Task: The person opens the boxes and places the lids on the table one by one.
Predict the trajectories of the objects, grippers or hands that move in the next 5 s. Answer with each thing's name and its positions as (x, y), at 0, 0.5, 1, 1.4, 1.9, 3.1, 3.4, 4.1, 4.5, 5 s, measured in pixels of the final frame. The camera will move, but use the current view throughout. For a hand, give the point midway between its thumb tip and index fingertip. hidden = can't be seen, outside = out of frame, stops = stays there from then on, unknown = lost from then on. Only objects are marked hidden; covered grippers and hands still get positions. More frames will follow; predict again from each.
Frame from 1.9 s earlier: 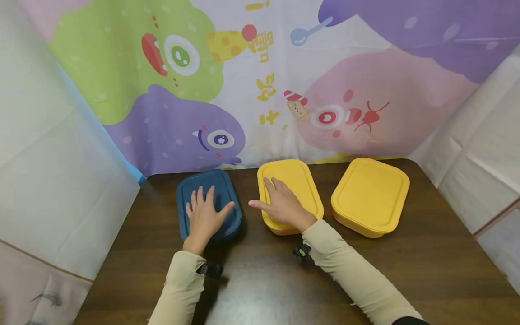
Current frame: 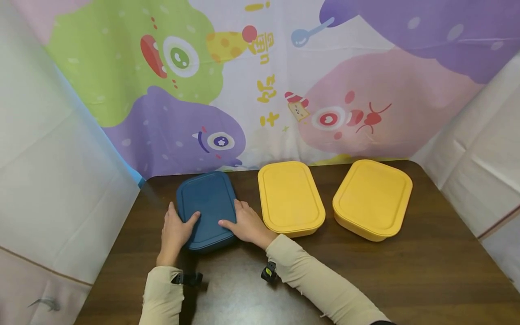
dark blue lid: (208, 209) (208, 209) (208, 209) (207, 210) (208, 213) (224, 230) stops
dark blue box: (209, 217) (209, 216) (209, 216) (208, 217) (209, 221) (225, 236) stops
left hand: (184, 205) (184, 208) (183, 210) (180, 210) (181, 212) (194, 225) (196, 226) (198, 226) (201, 225) (223, 228)
right hand: (227, 207) (232, 208) (233, 208) (232, 209) (234, 214) (248, 236) stops

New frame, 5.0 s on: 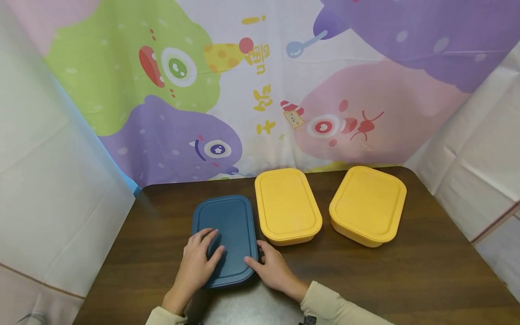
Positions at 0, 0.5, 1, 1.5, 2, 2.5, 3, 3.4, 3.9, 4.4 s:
left hand: (220, 235) (236, 250) (240, 264) (240, 267) (240, 267) (240, 271) stops
right hand: (248, 245) (248, 245) (247, 245) (247, 246) (245, 256) stops

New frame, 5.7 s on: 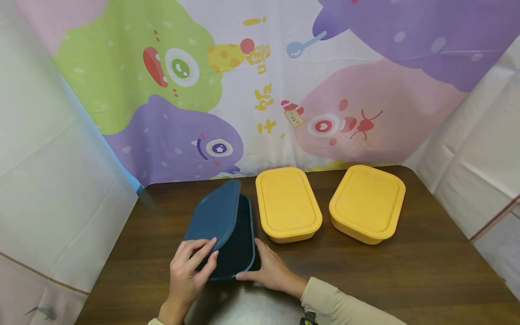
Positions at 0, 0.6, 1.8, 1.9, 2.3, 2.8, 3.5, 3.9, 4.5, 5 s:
dark blue lid: (213, 219) (191, 212) (164, 215) (163, 215) (154, 217) (150, 219) (148, 225) stops
dark blue box: (232, 246) (222, 237) (220, 237) (220, 237) (216, 236) (214, 235) (211, 234) stops
left hand: (216, 242) (179, 230) (138, 231) (136, 231) (126, 232) (122, 235) (119, 241) stops

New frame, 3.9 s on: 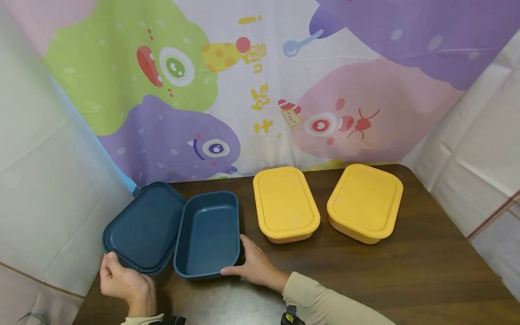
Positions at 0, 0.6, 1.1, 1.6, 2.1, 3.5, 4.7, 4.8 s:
dark blue box: (207, 235) (207, 235) (206, 233) (206, 233) (205, 231) (197, 226) stops
left hand: (116, 244) (117, 245) (117, 246) (121, 248) (124, 253) (122, 265) (115, 268) (115, 269)
right hand: (231, 245) (230, 245) (230, 245) (229, 244) (228, 242) (220, 236) stops

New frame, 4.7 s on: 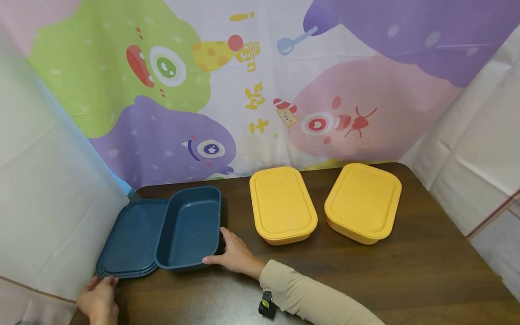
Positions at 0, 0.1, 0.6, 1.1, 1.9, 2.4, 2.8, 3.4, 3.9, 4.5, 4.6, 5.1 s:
left hand: (109, 272) (110, 273) (114, 273) (115, 275) (116, 274) (116, 271) (114, 267) (113, 263) (127, 244) (156, 219) (161, 215) (187, 205)
right hand: (214, 238) (213, 238) (211, 238) (211, 238) (211, 238) (211, 235) (210, 233) (213, 232) (211, 228) (217, 215) (219, 212) (228, 205)

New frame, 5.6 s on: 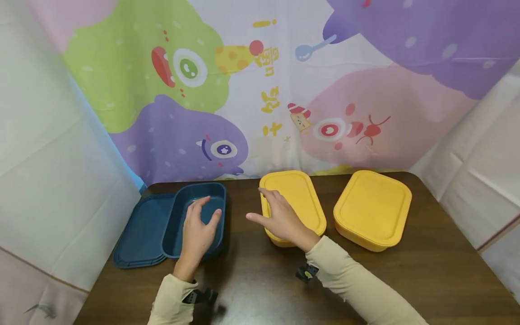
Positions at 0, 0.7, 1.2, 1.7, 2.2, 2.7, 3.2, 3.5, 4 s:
left hand: (216, 202) (243, 203) (258, 207) (266, 213) (267, 215) (267, 218) (267, 218) (265, 219) (265, 224)
right hand: (252, 200) (273, 197) (288, 201) (299, 208) (307, 213) (310, 215) (310, 217) (309, 220) (311, 226)

